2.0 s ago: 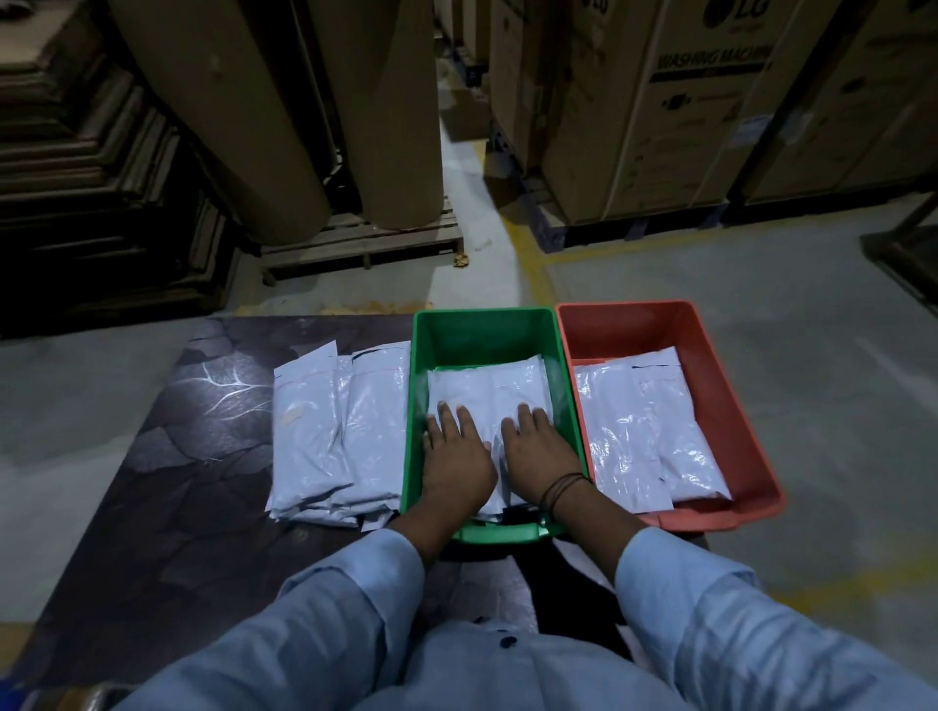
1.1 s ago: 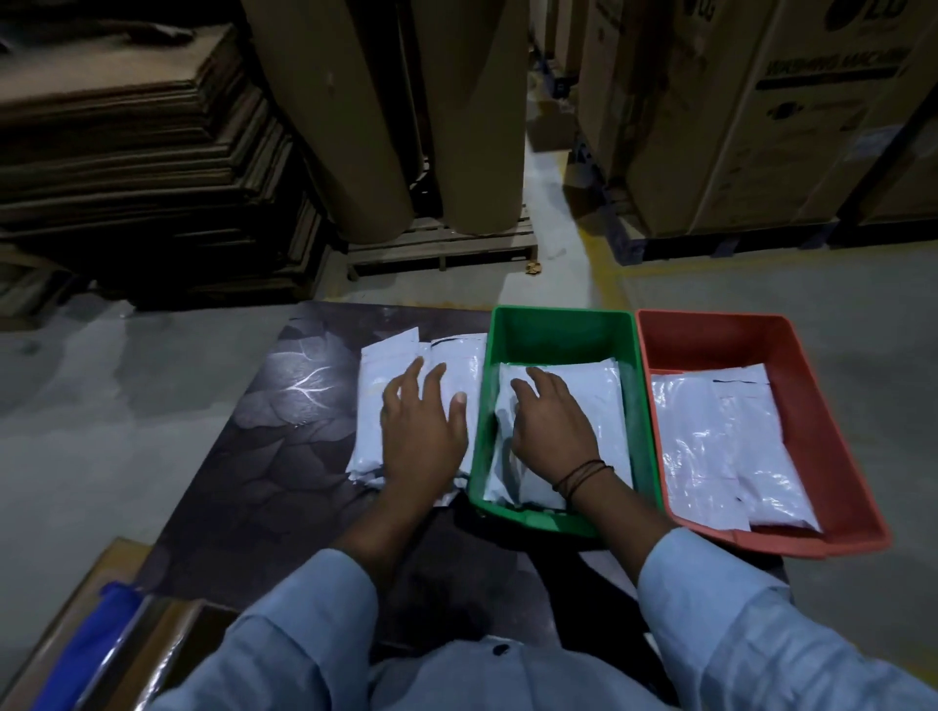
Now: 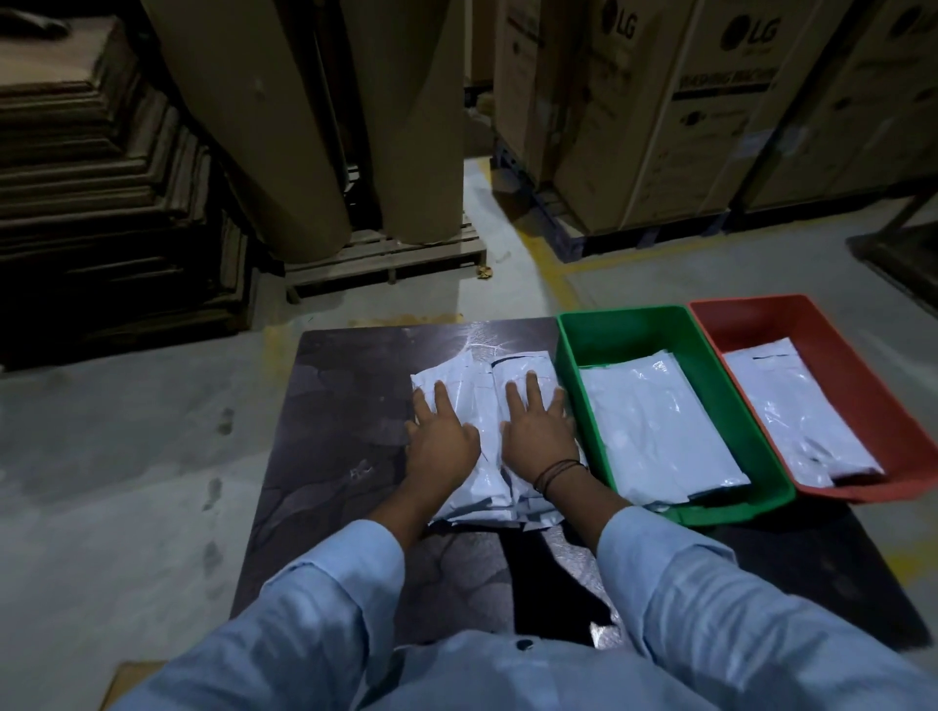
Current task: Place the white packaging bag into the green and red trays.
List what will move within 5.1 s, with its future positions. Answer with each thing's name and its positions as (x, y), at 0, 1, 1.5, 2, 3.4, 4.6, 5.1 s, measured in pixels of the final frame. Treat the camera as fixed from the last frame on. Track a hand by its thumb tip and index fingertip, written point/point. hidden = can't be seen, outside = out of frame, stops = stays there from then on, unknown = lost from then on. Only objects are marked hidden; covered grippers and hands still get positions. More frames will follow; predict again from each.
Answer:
white packaging bag: (460, 432) (557, 393) (738, 390) (793, 387) (759, 406) stops
white packaging bag: (531, 425) (647, 401) (848, 401) (850, 399) (826, 398) (820, 407) (820, 407)
left hand: (466, 427)/(436, 384) (564, 384)/(539, 336) (753, 380)/(723, 333) (807, 379)/(771, 334) (785, 437)/(768, 382) (639, 411)/(622, 370) (512, 425)/(473, 391)
right hand: (506, 428)/(514, 383) (622, 390)/(623, 344) (812, 396)/(807, 353) (821, 415)/(813, 377) (825, 422)/(808, 395) (683, 408)/(670, 377) (540, 428)/(535, 392)

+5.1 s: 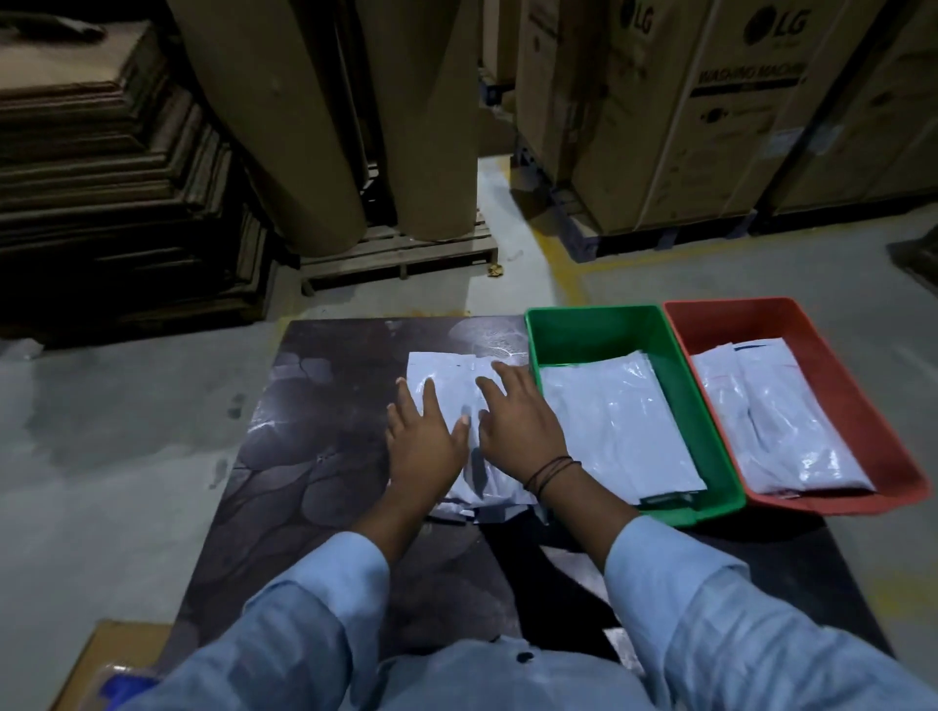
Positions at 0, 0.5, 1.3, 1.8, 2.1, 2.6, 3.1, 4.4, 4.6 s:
white packaging bag: (438, 418) (431, 422) (399, 434) (408, 433) (396, 412) (445, 379) (564, 387) (578, 422) (583, 424)
white packaging bag: (495, 425) (490, 426) (474, 432) (473, 434) (467, 408) (530, 380) (643, 417) (655, 420) (655, 420)
left hand: (464, 418)/(429, 383) (460, 432)/(421, 392) (404, 433)/(380, 417) (416, 447)/(382, 399) (399, 429)/(373, 378) (459, 396)/(435, 344) (574, 403)/(549, 348) (613, 441)/(589, 403) (608, 419)/(595, 383)
right hand: (487, 421)/(488, 386) (467, 433)/(488, 397) (434, 442)/(463, 406) (464, 459)/(457, 405) (461, 425)/(455, 375) (530, 404)/(529, 346) (627, 416)/(634, 380) (633, 446)/(635, 414) (629, 435)/(631, 398)

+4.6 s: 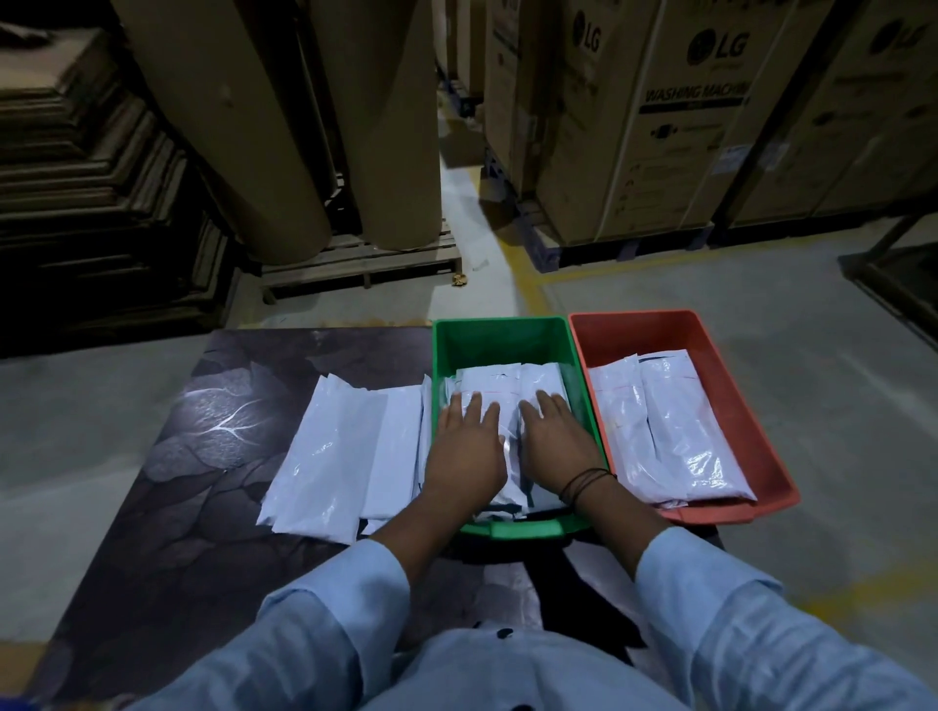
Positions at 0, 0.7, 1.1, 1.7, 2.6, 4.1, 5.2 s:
white packaging bag: (315, 456) (310, 449) (305, 448) (203, 457) (225, 437) (648, 402) (637, 422)
white packaging bag: hidden (392, 450) (392, 450) (321, 453) (334, 427) (682, 414) (694, 414)
left hand: (496, 431)/(489, 395) (365, 451)/(339, 413) (332, 460)/(305, 412) (230, 463)/(197, 422) (256, 442)/(224, 400) (662, 397)/(622, 357) (655, 443)/(633, 396)
right hand: (521, 446)/(528, 409) (435, 418)/(431, 380) (376, 429)/(373, 396) (280, 440)/(319, 405) (307, 440)/(310, 385) (682, 426)/(674, 387) (686, 432)/(676, 388)

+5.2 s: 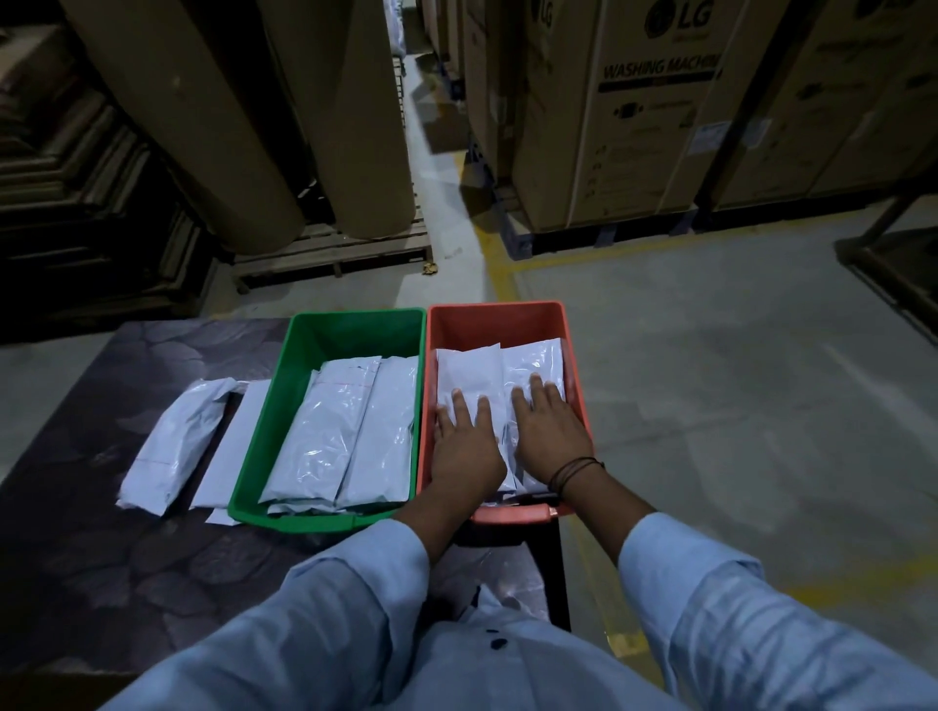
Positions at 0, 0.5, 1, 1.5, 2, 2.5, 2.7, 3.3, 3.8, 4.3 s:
white packaging bag: (173, 446) (173, 446) (173, 446) (173, 446) (177, 437) (142, 476) (146, 477) (145, 482) (110, 437) (187, 390)
white packaging bag: (233, 444) (233, 444) (233, 444) (233, 444) (227, 440) (203, 464) (205, 463) (206, 467) (158, 423) (278, 405)
left hand: (491, 440)/(477, 392) (480, 407)/(469, 365) (312, 407)/(314, 373) (150, 422)/(160, 397) (185, 463)/(185, 421) (154, 488)/(140, 443) (162, 472)/(134, 428) (163, 481)/(137, 429) (125, 426)/(92, 387) (200, 376)/(173, 331)
right hand: (523, 429)/(522, 384) (501, 419)/(499, 376) (369, 405)/(373, 378) (185, 421)/(196, 401) (204, 463)/(233, 426) (175, 496)/(207, 474) (177, 475)/(211, 443) (176, 490)/(201, 436) (138, 437)/(161, 386) (256, 410)/(284, 360)

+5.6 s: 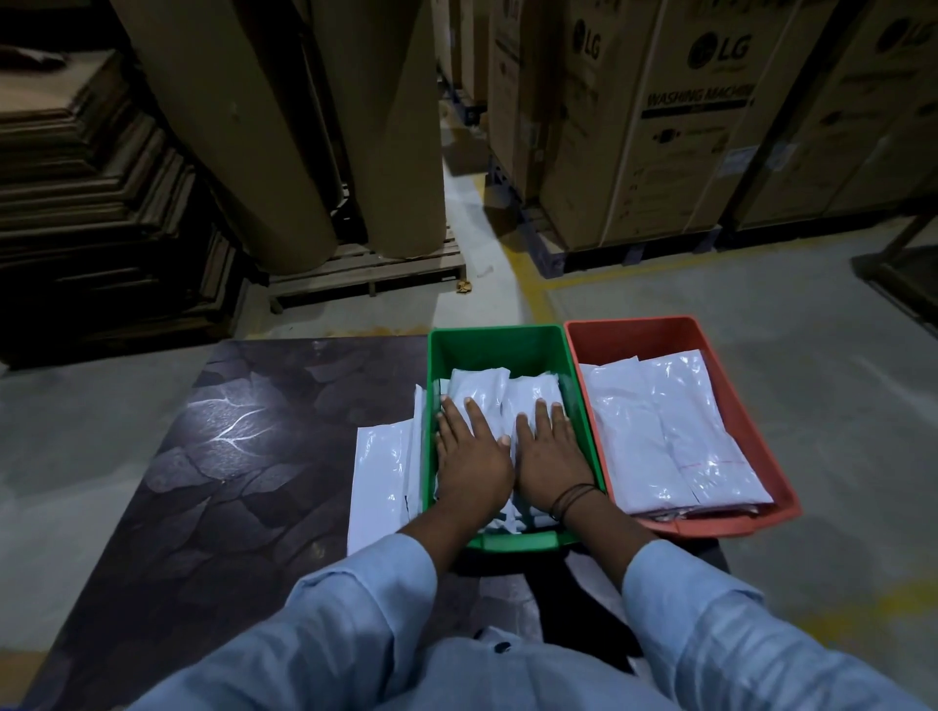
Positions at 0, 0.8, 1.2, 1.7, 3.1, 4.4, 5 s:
white packaging bag: (380, 487) (380, 487) (380, 487) (344, 499) (262, 512) (301, 418) (527, 385)
white packaging bag: (416, 450) (416, 450) (416, 450) (416, 450) (361, 487) (384, 393) (645, 400)
left hand: (501, 437)/(465, 400) (460, 409)/(449, 377) (379, 448)/(371, 420) (366, 544)/(348, 491) (296, 514)/(267, 470) (321, 412)/(302, 365) (537, 389)/(522, 343)
right hand: (516, 450)/(526, 407) (514, 452)/(517, 404) (478, 423)/(470, 385) (395, 436)/(386, 395) (328, 507)/(347, 451) (375, 395)/(385, 337) (632, 404)/(642, 349)

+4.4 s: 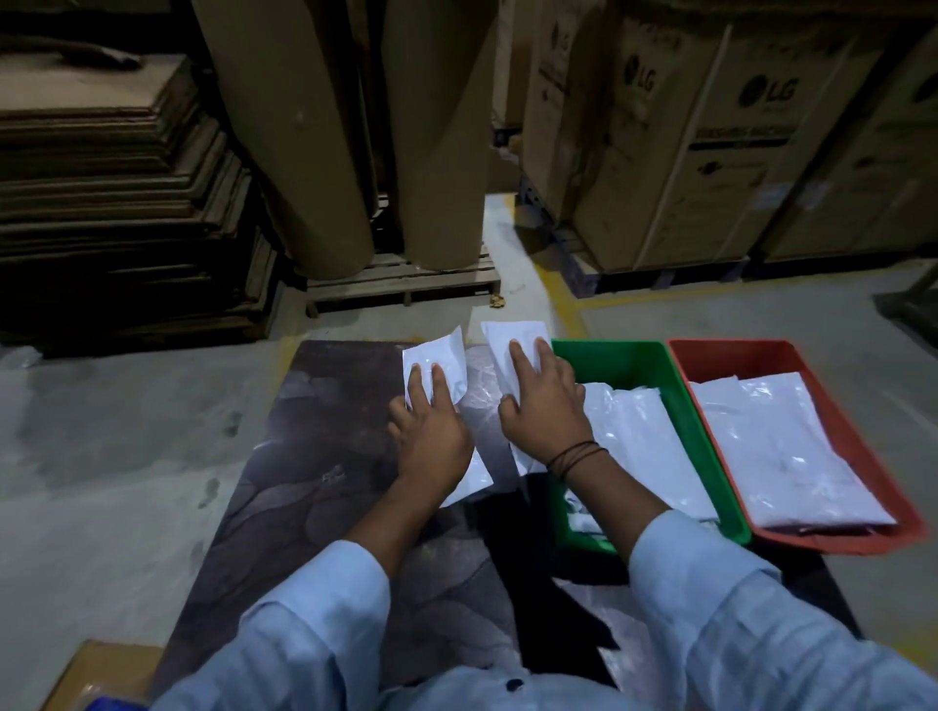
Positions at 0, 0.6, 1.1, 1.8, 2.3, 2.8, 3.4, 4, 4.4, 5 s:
white packaging bag: (598, 447) (598, 447) (598, 447) (598, 447) (598, 447) (598, 447) (605, 442) (611, 439) (610, 428) (610, 428)
white packaging bag: (660, 454) (660, 454) (660, 454) (660, 454) (660, 454) (660, 454) (677, 447) (669, 448) stops
white packaging bag: (444, 416) (670, 395) (756, 419) (762, 445) (748, 446) stops
white packaging bag: (525, 396) (797, 415) (830, 438) stops
left hand: (455, 412)/(438, 365) (671, 400)/(654, 355) (754, 419)/(728, 374) (790, 435)/(742, 400) (784, 443)/(734, 410) (802, 413)/(795, 375) (624, 447)/(599, 419) (639, 441)/(608, 407) (615, 473)/(596, 438) (619, 452)/(598, 415)
right hand: (516, 397)/(524, 342) (762, 419)/(769, 367) (788, 445)/(778, 409) (794, 439)/(783, 409) (792, 443)/(780, 413) (803, 422)/(784, 397) (657, 453)/(652, 403) (641, 473)/(639, 427) (704, 481)/(692, 431) (705, 475)/(677, 431)

